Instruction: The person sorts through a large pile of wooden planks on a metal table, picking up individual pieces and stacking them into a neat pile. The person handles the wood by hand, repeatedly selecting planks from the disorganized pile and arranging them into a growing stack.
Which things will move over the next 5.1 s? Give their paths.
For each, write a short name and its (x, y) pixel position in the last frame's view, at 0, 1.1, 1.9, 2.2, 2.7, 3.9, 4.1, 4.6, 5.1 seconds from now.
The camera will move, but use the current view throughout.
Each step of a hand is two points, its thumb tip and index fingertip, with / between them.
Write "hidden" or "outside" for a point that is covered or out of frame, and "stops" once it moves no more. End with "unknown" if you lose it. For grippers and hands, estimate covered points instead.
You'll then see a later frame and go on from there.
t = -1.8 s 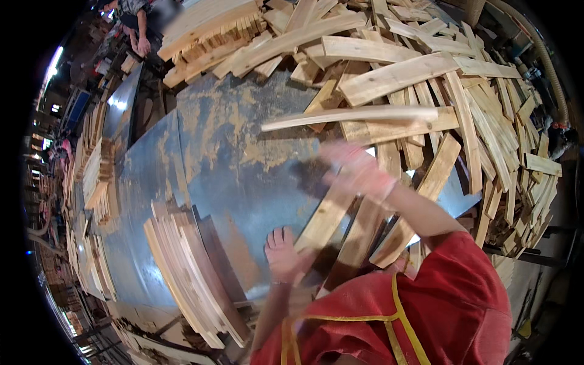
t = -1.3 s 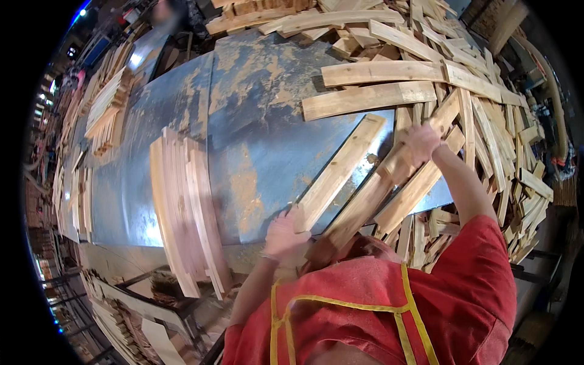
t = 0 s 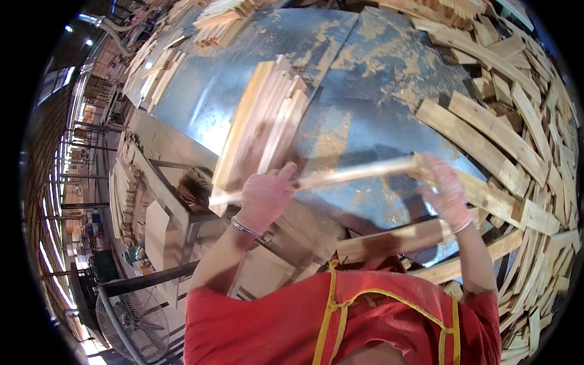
pale wooden plank: (315, 180) (274, 161) hidden hidden hidden hidden hidden hidden hidden
tan wooden plank: (401, 239) (401, 239) (420, 224) (362, 166) (295, 138) hidden hidden hidden hidden
knotty wooden plank: (467, 260) (467, 260) (467, 260) (463, 260) (459, 236) (408, 174) (401, 170) (286, 144) hidden
yellowish wooden plank: (467, 187) (292, 142) hidden hidden hidden hidden hidden hidden hidden
pale wooden plank: hidden hidden hidden hidden hidden (466, 197) (418, 177) (310, 145) hidden
long wooden plank: hidden hidden hidden hidden hidden (553, 159) (553, 159) (553, 159) (477, 129)
left hand: (289, 190)/(289, 175) (240, 160)/(226, 141) (378, 245)/(392, 224) (329, 219)/(329, 205) (307, 186)/(309, 168) (404, 219)/(405, 223) (399, 224)/(392, 211) (294, 193)/(286, 183) (367, 216)/(366, 187)
right hand: (427, 189)/(426, 160) (282, 151)/(294, 154) (533, 213)/(533, 217) (508, 227)/(519, 231) (468, 235)/(470, 230) (457, 238)/(469, 215) (407, 209)/(410, 196) (452, 187)/(456, 174) (501, 133)/(504, 106)

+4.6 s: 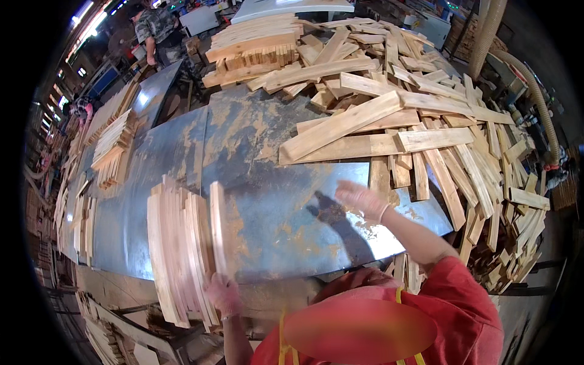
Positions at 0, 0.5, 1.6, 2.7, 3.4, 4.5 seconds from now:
long wooden plank: (342, 126) (328, 142) (306, 191) (253, 224) (222, 243) hidden
tan wooden plank: (345, 148) (345, 148) (345, 148) (345, 148) (344, 241) (256, 227)
reddish wooden plank: (374, 121) (374, 121) (374, 121) (374, 121) (374, 121) (262, 221)
pale wooden plank: hidden hidden hidden hidden (402, 147) (284, 229)
left hand: (230, 281)/(219, 276) (293, 263)/(277, 243) (307, 272)/(280, 252) (259, 315)/(233, 313) (275, 291)/(252, 273) (270, 273)/(268, 264)
right hand: (336, 194)/(339, 182) (356, 122)/(346, 100) (331, 208)/(328, 202) (251, 228)/(254, 230) (328, 262)/(309, 253) (291, 257)/(290, 236)

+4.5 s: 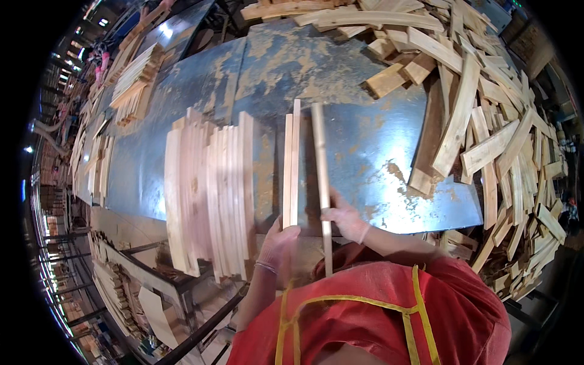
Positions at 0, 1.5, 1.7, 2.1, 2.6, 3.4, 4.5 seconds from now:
pale wooden plank: (322, 182) (269, 197) hidden hidden hidden hidden hidden
wide pale plank: (458, 114) (377, 172) (332, 175) (264, 196) hidden hidden hidden
yellowish wooden plank: hidden (468, 119) (395, 170) (274, 188) hidden hidden hidden
whitish wooden plank: (490, 148) (490, 148) (490, 148) (490, 148) (475, 147) (326, 180) hidden
knotty wooden plank: hidden hidden (467, 80) (467, 80) (467, 80) (348, 178) hidden
reddish wooden plank: hidden hidden hidden hidden hidden (486, 166) (387, 137)
left hand: (297, 227)/(294, 216) (357, 199)/(363, 186) (323, 216)/(322, 203) (278, 233)/(255, 215) (382, 206)/(374, 170) (322, 228)/(306, 220) (387, 179)/(389, 176)
right hand: (323, 213)/(323, 189) (466, 150)/(476, 138) (389, 169)/(396, 151) (295, 198)/(296, 180) (421, 153)/(413, 125) (337, 163)/(342, 176) (465, 92)/(467, 63)

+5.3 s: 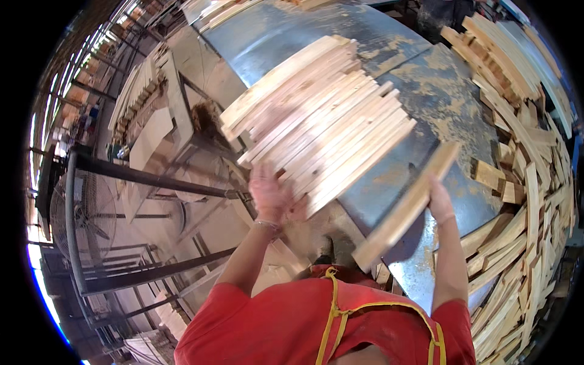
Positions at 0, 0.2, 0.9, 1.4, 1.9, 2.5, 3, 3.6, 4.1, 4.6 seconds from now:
long wooden plank: (408, 205) (369, 173) hidden hidden hidden hidden hidden hidden hidden hidden
bundle of wooden planks: (338, 146) (336, 154) (375, 168) (418, 140) (396, 150) (365, 145) (357, 136) (346, 136) (365, 143) (365, 143)
tan wooden plank: hidden hidden hidden hidden hidden (507, 227) (507, 227) (507, 227) (513, 239) (460, 205)
yellowish wooden plank: hidden hidden hidden hidden hidden hidden hidden (459, 267) (459, 267) (483, 260)
left hand: (289, 181)/(268, 163) (249, 163)/(259, 170) (345, 146)/(337, 144) (402, 125)/(382, 103) (351, 149)/(362, 134) (337, 176)/(339, 146) (346, 168)/(341, 145) (322, 120)/(323, 113) (370, 188)/(378, 165) (419, 240)/(431, 204)
right hand: (429, 176)/(419, 181) (377, 160)/(376, 165) (408, 159)/(414, 160) (452, 154)/(457, 151) (407, 214)/(417, 198) (367, 181)/(389, 173) (410, 103)/(418, 100) (363, 158)/(374, 150) (488, 228)/(507, 239) (475, 248)/(493, 254)

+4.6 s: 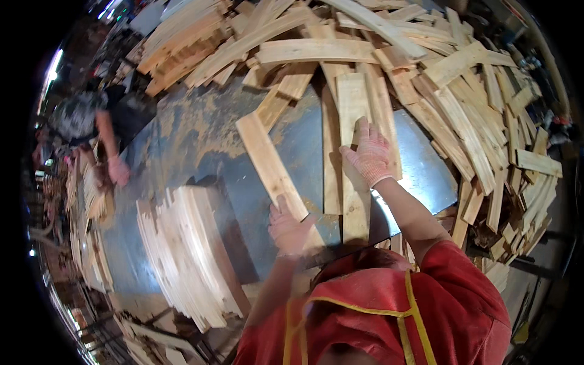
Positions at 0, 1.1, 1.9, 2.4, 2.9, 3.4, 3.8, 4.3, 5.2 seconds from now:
yellowish wooden plank: (356, 155) (223, 245) hidden hidden hidden hidden hidden hidden hidden
small bunch of planks: hidden (365, 108) (364, 202) (280, 226) (238, 235) (229, 233) hidden hidden hidden
reddish wooden plank: hidden hidden hidden hidden (288, 181) (279, 164) (276, 140) (281, 210) (240, 233)
yellowish wooden plank: hidden hidden hidden hidden (279, 104) (279, 104) (279, 104) (242, 217) (233, 240)
whitish wooden plank: hidden hidden (383, 95) (383, 95) (383, 95) (383, 95) (383, 95) (383, 95) (345, 81)
left hand: (312, 218)/(279, 196) (266, 264)/(242, 248) (323, 211)/(317, 194) (278, 245)/(269, 205) (269, 279)/(246, 268) (260, 218)/(236, 203) (282, 169)/(256, 157) (281, 279)/(274, 265) (288, 218)/(269, 198)
right hand: (347, 150)/(366, 122) (342, 131)/(363, 112) (358, 189)/(364, 159) (274, 262)/(276, 202) (252, 267)/(253, 236) (329, 158)/(326, 127) (336, 163)/(330, 124) (287, 243)/(291, 236) (354, 112)/(359, 89)

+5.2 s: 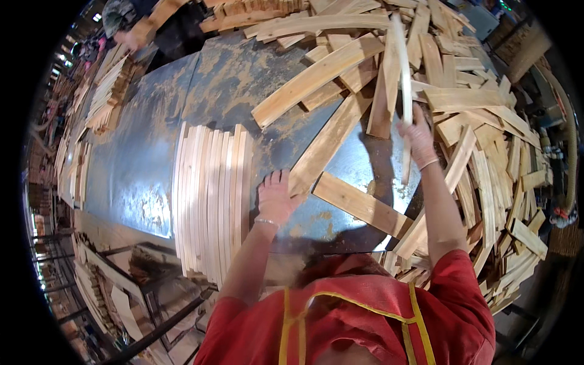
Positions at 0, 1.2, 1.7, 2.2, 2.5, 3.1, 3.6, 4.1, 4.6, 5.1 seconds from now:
bundle of wooden planks: (212, 201) (212, 201) (221, 206) (223, 198) (219, 192) (221, 200) stops
tan wooden plank: (328, 143) (252, 209) hidden hidden hidden hidden hidden hidden hidden hidden
whitish wooden plank: (405, 96) (264, 208) hidden hidden hidden hidden hidden hidden hidden hidden
brown knotty plank: (365, 206) (359, 192) (269, 208) hidden hidden hidden hidden hidden hidden hidden
pinkish wooden plank: (447, 187) (447, 187) (447, 187) (447, 187) (447, 187) (447, 187) (447, 187) (374, 203) (310, 185) hidden
long wooden plank: (318, 78) (318, 78) (318, 78) (318, 78) (318, 78) (323, 90) (259, 183) (256, 198) hidden hidden
wide tan plank: hidden hidden hidden hidden hidden hidden (392, 81) (392, 81) (375, 131) (265, 210)
left hand: (299, 196)/(288, 169) (226, 268)/(212, 264) (208, 273)/(220, 274) (196, 265)/(197, 249) (225, 226)/(212, 219) (221, 203)/(208, 182) (266, 239)/(252, 215) (331, 243)/(322, 215) (301, 255)/(298, 245) (289, 242)/(277, 221)
right hand: (403, 125)/(413, 108) (371, 213)/(381, 178) (272, 186)/(285, 184) (248, 114)/(251, 104) (228, 126)/(231, 118) (316, 111)/(309, 84) (266, 208)/(269, 202) (362, 167)/(365, 146) (366, 167)/(365, 148) (276, 233)/(272, 220)

